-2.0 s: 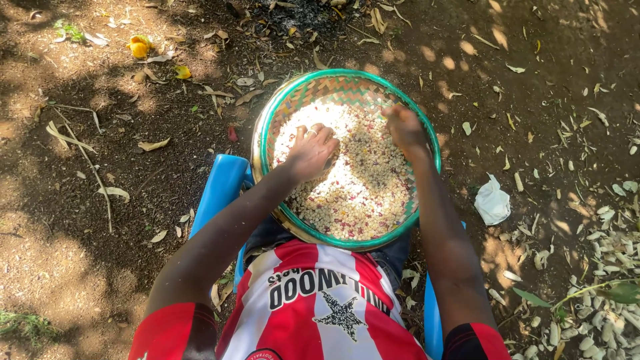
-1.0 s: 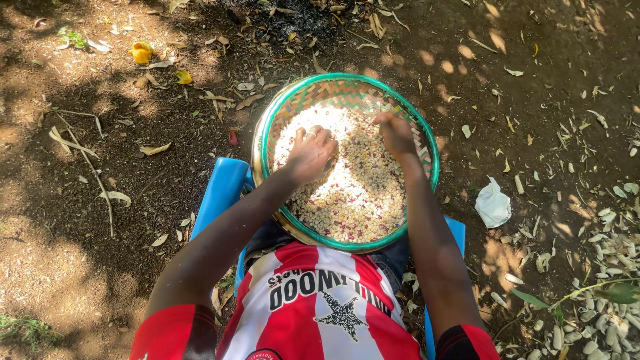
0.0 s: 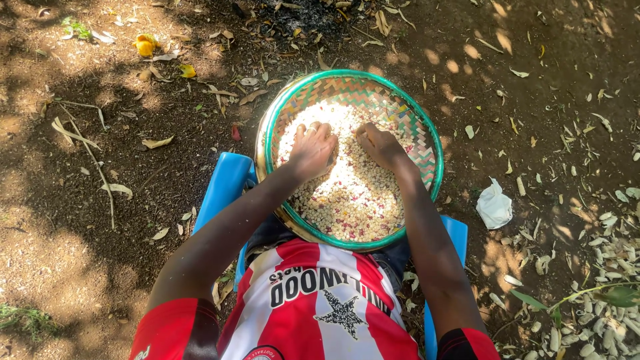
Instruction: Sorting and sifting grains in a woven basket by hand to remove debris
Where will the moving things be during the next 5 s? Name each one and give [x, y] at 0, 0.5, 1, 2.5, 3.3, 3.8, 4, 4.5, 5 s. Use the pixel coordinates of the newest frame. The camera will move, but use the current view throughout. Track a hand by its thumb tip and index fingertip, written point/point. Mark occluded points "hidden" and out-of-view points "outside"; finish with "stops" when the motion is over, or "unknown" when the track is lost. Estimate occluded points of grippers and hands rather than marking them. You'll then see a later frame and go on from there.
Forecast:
left hand: [329, 158]/[330, 146] [329, 158]/[330, 146] [328, 157]/[330, 144] [328, 157]/[330, 146] [328, 148]/[330, 151] [321, 141]/[332, 142] [320, 142]/[331, 143] [327, 142]/[334, 141] [333, 143]/[336, 141]
right hand: [361, 136]/[359, 135] [396, 110]/[390, 110] [356, 134]/[350, 126] [356, 138]/[361, 140] [364, 121]/[358, 130] [366, 119]/[360, 123] [356, 134]/[353, 132] [353, 134]/[354, 132] [350, 135]/[351, 135]

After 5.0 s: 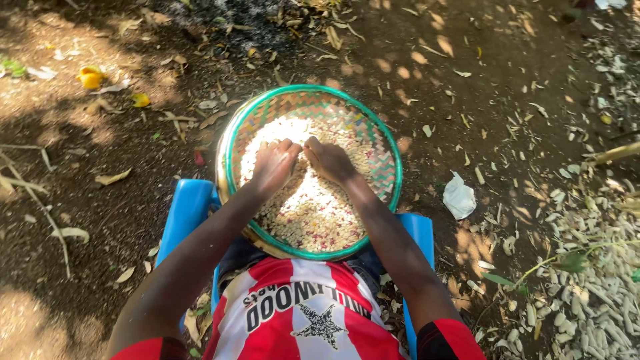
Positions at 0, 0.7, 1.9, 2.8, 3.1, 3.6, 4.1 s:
left hand: [293, 159]/[295, 156] [294, 154]/[298, 151] [302, 144]/[309, 140] [304, 151]/[303, 150] [295, 145]/[296, 134] [312, 176]/[326, 172] [292, 165]/[289, 150]
right hand: [307, 149]/[308, 149] [306, 149]/[301, 147] [309, 137]/[298, 148] [309, 139]/[304, 145] [318, 134]/[312, 142] [324, 130]/[315, 142] [351, 121]/[341, 131]

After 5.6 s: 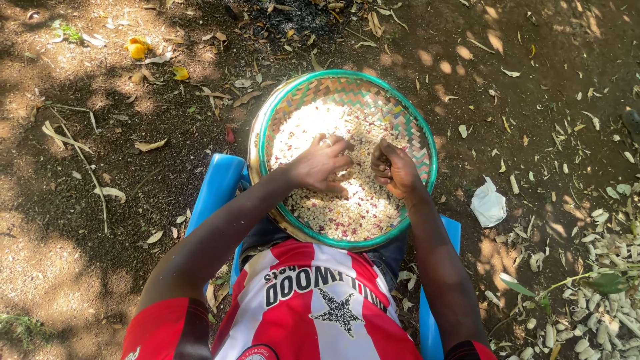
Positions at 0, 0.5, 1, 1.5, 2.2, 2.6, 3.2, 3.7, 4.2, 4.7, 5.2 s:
handful of red beans: hidden hidden hidden [392, 178] hidden hidden hidden hidden [372, 188] [379, 185] [385, 183]
left hand: [348, 189]/[348, 166] [338, 164]/[340, 156] [337, 167]/[338, 161] [332, 194]/[334, 188] [333, 193]/[337, 190] [337, 194]/[338, 193] [336, 195]/[335, 193] [351, 179]/[349, 177] [359, 184]/[359, 177] [328, 191]/[333, 191] [326, 186]/[332, 189]
right hand: [382, 140]/[376, 155] [352, 192]/[348, 189] [349, 197]/[354, 196] [394, 160]/[384, 168] [351, 196]/[353, 194] [371, 166]/[368, 177] [352, 198]/[351, 197] [366, 170]/[364, 175] [370, 166]/[363, 178] [352, 199]/[351, 195] [353, 192]/[353, 190]

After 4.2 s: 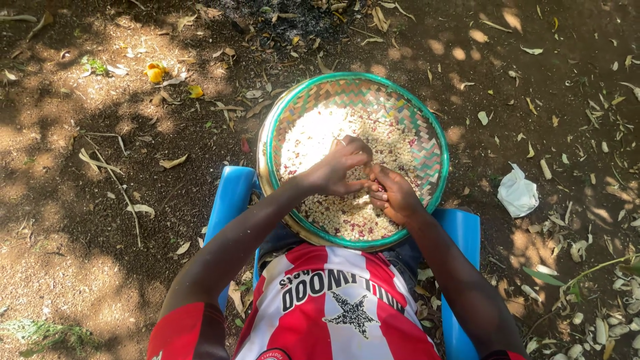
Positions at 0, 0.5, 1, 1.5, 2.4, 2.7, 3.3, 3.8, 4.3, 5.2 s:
handful of red beans: [380, 187] [386, 184] [392, 181] [399, 178] hidden hidden hidden hidden hidden [386, 186]
left hand: [366, 185]/[365, 177] [336, 194]/[341, 194] [333, 189]/[340, 191] [350, 183]/[358, 177] [345, 168]/[346, 166] [345, 178]/[349, 170] [357, 186]/[361, 178] [360, 196]/[365, 194] [358, 182]/[360, 176] [381, 179]/[389, 165]
right hand: [376, 166]/[369, 178] [361, 200]/[360, 196] [361, 193]/[361, 190] [398, 156]/[390, 167] [378, 187]/[379, 191] [382, 179]/[380, 176] [375, 190]/[377, 189] [387, 172]/[383, 168] [380, 193]/[381, 189] [386, 164]/[375, 175]

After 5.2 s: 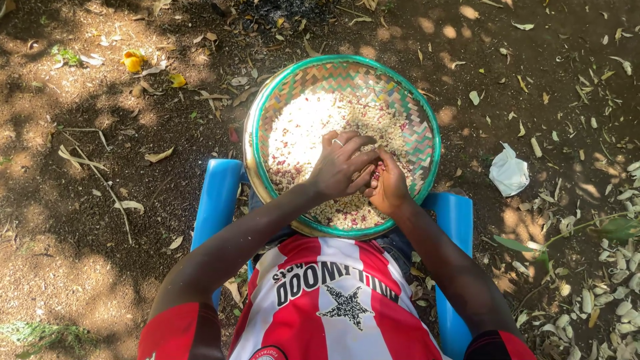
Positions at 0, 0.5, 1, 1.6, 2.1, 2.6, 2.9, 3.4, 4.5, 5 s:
handful of red beans: [377, 174] hidden hidden [405, 159] hidden hidden hidden hidden hidden hidden
left hand: [372, 167]/[379, 152] [351, 174]/[349, 156] [360, 187]/[370, 172] [350, 165]/[353, 158] [363, 202]/[365, 182] [360, 193]/[367, 183] [359, 188]/[367, 181] [370, 192]/[373, 185] [360, 184]/[360, 180] [361, 161]/[354, 157]
right hand: [376, 151]/[366, 163] [380, 163]/[378, 161] [384, 162]/[384, 162] [405, 131]/[397, 147] [382, 177]/[383, 173] [380, 183]/[382, 178] [380, 177]/[381, 172] [385, 156]/[384, 152] [377, 180]/[377, 176] [368, 183]/[371, 185]

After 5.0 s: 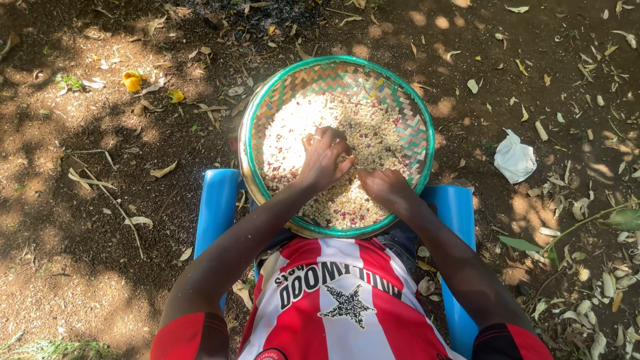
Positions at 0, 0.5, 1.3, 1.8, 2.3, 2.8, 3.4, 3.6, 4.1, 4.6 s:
left hand: [354, 158]/[347, 154] [342, 159]/[344, 151] [354, 159]/[355, 154] [360, 157]/[365, 143] [347, 170]/[346, 166] [346, 150]/[348, 147] [365, 160]/[369, 150] [343, 157]/[346, 154] [340, 171]/[341, 165] [349, 169]/[348, 164]
right hand: [364, 180]/[368, 181] [383, 142]/[378, 146] [378, 138]/[369, 146] [391, 130]/[368, 145] [378, 158]/[377, 163] [375, 159]/[375, 161] [373, 137]/[361, 157] [373, 139]/[370, 151] [364, 149]/[360, 153] [355, 160]/[355, 158]

